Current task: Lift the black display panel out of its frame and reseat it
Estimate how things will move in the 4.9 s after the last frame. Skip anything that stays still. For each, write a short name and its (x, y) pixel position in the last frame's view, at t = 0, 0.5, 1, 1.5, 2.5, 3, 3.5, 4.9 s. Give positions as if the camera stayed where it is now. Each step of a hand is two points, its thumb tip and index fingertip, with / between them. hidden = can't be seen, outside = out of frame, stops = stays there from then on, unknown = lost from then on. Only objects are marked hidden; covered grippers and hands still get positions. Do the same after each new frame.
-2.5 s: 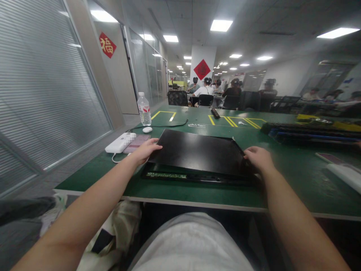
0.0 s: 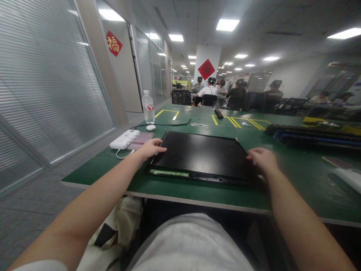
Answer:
left hand: (170, 151)/(166, 146) (169, 154)/(166, 148) (168, 153)/(166, 149) (167, 161)/(171, 148) (162, 167)/(176, 155) (169, 163)/(174, 152) (162, 151)/(165, 149) (164, 144)/(162, 136)
right hand: (249, 153)/(248, 153) (250, 153)/(249, 153) (250, 153)/(248, 154) (248, 154)/(246, 153) (243, 156)/(238, 155) (245, 155)/(240, 153) (249, 160)/(244, 157) (249, 161)/(242, 156)

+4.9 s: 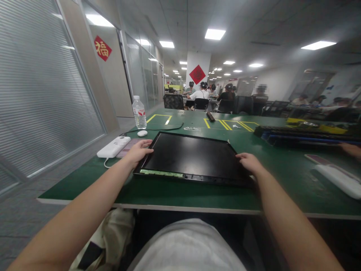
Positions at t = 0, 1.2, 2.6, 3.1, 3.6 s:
black display panel: (193, 154) (194, 156) (196, 142) (215, 145) hidden
left hand: (156, 150)/(154, 142) (161, 155)/(159, 150) (153, 141)/(156, 131) (158, 144)/(159, 142) (160, 156)/(161, 152)

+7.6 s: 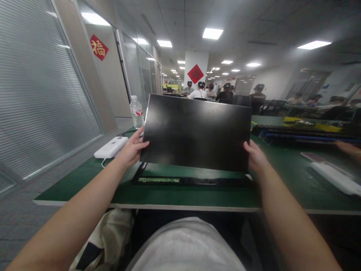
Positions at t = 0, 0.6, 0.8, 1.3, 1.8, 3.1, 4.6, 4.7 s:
black display panel: (197, 133) (196, 147) stops
left hand: (151, 144)/(147, 126) (158, 151)/(159, 138) (158, 153)/(158, 140) (159, 154)/(154, 140) stops
right hand: (240, 143)/(241, 137) (236, 151)/(235, 147) (235, 151)/(234, 148) (235, 149)/(234, 147) (234, 151)/(234, 148) stops

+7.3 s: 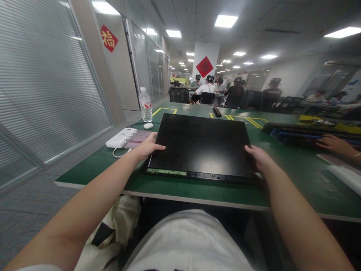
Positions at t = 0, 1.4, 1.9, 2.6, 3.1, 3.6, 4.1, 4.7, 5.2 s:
black display panel: (203, 143) (200, 147) stops

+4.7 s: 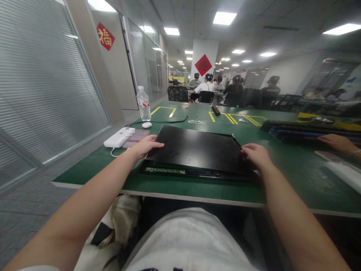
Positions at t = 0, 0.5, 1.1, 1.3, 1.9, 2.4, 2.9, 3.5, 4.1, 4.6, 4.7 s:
left hand: (167, 147)/(163, 141) (168, 146)/(164, 140) (165, 144)/(166, 139) (165, 143)/(165, 139) (164, 147)/(162, 142) (164, 149)/(162, 147) (163, 149)/(161, 147) (164, 156)/(167, 145) (160, 166)/(170, 150) (161, 166)/(173, 152) (160, 165)/(173, 152)
right hand: (243, 150)/(241, 149) (243, 151)/(241, 149) (243, 151)/(241, 150) (243, 151)/(241, 150) (243, 151)/(241, 149) (243, 151)/(242, 149) (242, 151)/(242, 149) (242, 150)/(239, 147) (238, 153)/(234, 150) stops

